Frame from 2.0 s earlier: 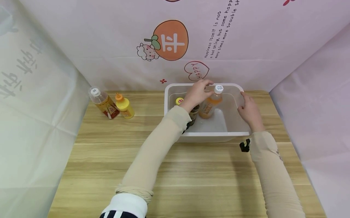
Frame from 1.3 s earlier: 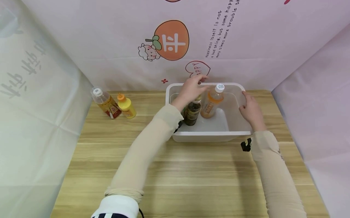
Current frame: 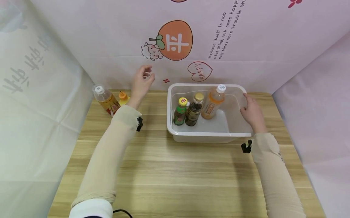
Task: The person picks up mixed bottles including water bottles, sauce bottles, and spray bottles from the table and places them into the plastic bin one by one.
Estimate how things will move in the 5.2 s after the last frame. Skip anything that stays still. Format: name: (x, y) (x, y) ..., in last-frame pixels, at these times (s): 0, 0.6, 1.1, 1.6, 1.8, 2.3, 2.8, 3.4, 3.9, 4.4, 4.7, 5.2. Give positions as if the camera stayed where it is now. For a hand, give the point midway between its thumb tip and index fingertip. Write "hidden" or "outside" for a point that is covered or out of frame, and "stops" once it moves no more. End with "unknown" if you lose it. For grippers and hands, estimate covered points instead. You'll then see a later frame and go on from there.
clear bottle with red and gold label: (108, 102) (108, 102) (108, 102) (110, 103) (109, 103) (109, 103) (109, 102) (109, 103) (110, 104) (108, 103) (104, 100) (101, 86)
left hand: (156, 70) (130, 72) (116, 78) (106, 87) (103, 88) (102, 90) (103, 90) (103, 91) (104, 92) (101, 91) (98, 86) (94, 70)

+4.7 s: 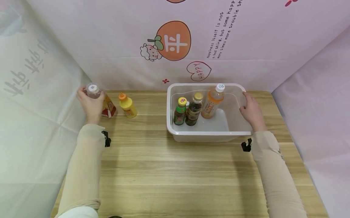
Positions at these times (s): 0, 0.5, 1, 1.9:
clear bottle with red and gold label: (104, 102) (101, 87) (108, 73) (165, 58)
left hand: (98, 88) (93, 72) (101, 59) (158, 42)

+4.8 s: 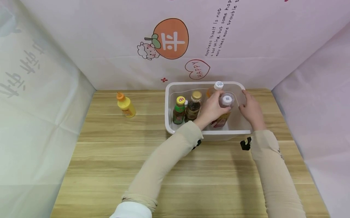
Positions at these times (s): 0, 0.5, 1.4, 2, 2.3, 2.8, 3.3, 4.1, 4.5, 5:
left hand: (231, 100) (232, 103) (236, 105) (235, 104) (234, 104) (233, 103) (232, 100) (247, 102) (229, 95) (181, 82)
right hand: (247, 97) (247, 96) (252, 93) stops

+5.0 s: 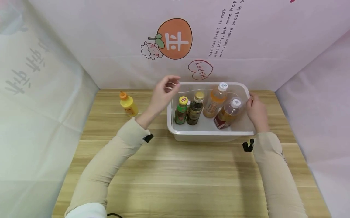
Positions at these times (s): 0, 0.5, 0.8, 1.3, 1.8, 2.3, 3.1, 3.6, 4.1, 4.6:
left hand: (183, 82) (147, 76) (135, 77) (122, 84) (122, 90) (126, 92) (127, 95) (127, 96) (128, 97) (131, 99)

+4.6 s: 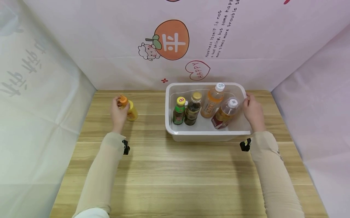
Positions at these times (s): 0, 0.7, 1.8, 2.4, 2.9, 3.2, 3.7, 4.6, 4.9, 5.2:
yellow squeeze bottle with orange cap: (130, 110) (132, 112) (144, 94) (157, 88) (179, 93) (195, 98) (207, 106) (211, 115) (213, 116) (213, 118)
left hand: (129, 100) (130, 103) (142, 82) (157, 73) (183, 78) (200, 86) (214, 94) (219, 106) (220, 107) (220, 109)

